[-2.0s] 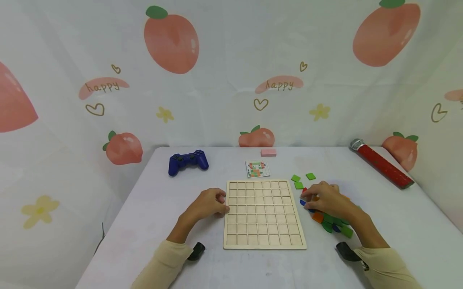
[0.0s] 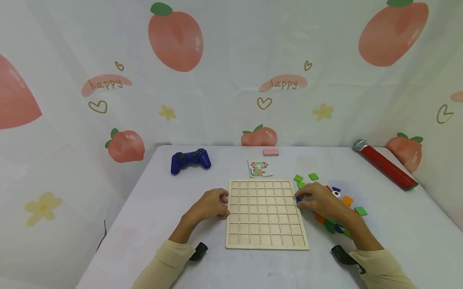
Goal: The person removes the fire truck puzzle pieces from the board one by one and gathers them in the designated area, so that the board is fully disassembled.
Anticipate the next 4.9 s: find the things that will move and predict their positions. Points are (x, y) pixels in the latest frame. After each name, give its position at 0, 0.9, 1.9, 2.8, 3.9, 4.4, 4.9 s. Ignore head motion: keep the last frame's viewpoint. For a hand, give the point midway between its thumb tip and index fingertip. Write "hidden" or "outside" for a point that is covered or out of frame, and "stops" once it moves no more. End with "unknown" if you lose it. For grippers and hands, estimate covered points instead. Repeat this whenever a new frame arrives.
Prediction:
blue semicircle puzzle piece: (298, 199) (289, 199) stops
right hand: (294, 203) (284, 202) (287, 200) (327, 200) (345, 201) (347, 202) (350, 203)

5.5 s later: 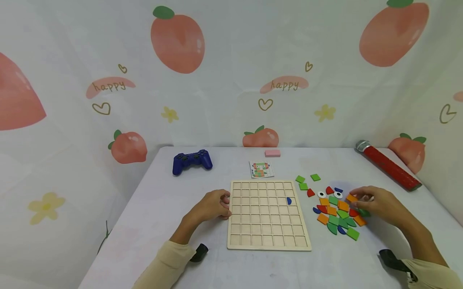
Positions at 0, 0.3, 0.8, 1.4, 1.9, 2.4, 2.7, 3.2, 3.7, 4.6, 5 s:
orange square puzzle piece: (352, 198) (345, 197) (322, 198) (296, 195) (285, 199) stops
right hand: (351, 201) (344, 200) (321, 201) (295, 197) (282, 201) (279, 201) (279, 201) (279, 202) (286, 195) (309, 190) (309, 193)

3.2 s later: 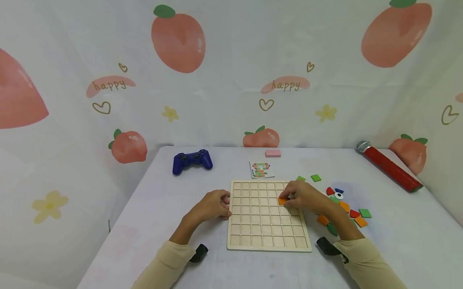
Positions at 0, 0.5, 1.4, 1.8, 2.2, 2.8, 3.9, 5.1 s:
red quarter-circle puzzle piece: (311, 194) (311, 194) (311, 194) (311, 194) (310, 195) (312, 194) (304, 192) (280, 193)
right hand: (279, 203) (286, 196) (309, 190) (310, 194) (309, 196) (309, 198) (302, 197) (277, 195)

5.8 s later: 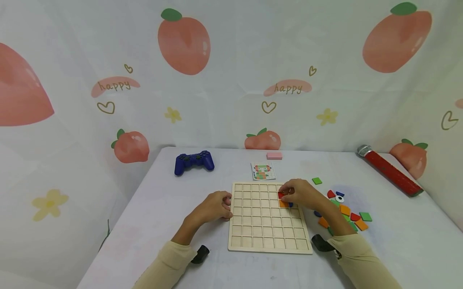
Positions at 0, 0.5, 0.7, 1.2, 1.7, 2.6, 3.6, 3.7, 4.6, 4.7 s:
orange square puzzle piece: hidden hidden hidden hidden hidden (324, 204) (319, 196) stops
right hand: (278, 197) (289, 195) (296, 197) (312, 206) (319, 213) (323, 214) (323, 209) (323, 209) (318, 210) (317, 211)

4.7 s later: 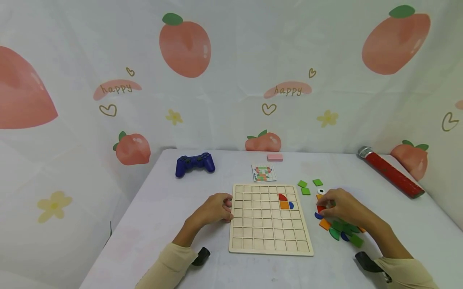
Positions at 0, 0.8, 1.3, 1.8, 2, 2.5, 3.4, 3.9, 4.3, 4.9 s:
red quarter-circle puzzle piece: (320, 209) (312, 206) (292, 208) (284, 211) stops
right hand: (318, 213) (309, 211) (287, 212) (279, 216) (280, 217) (283, 215) (282, 215) (299, 211) (321, 208) (336, 207)

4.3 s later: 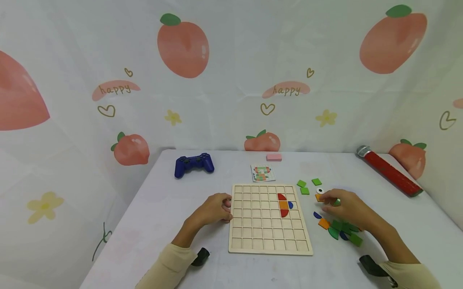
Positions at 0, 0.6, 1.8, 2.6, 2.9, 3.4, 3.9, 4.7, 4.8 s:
green square puzzle piece: (336, 202) (336, 202) (337, 202) (327, 203) (314, 203) (291, 205) (277, 209) (275, 212) (275, 213)
right hand: (320, 208) (335, 206) (336, 206) (324, 206) (312, 207) (287, 210) (274, 214) stops

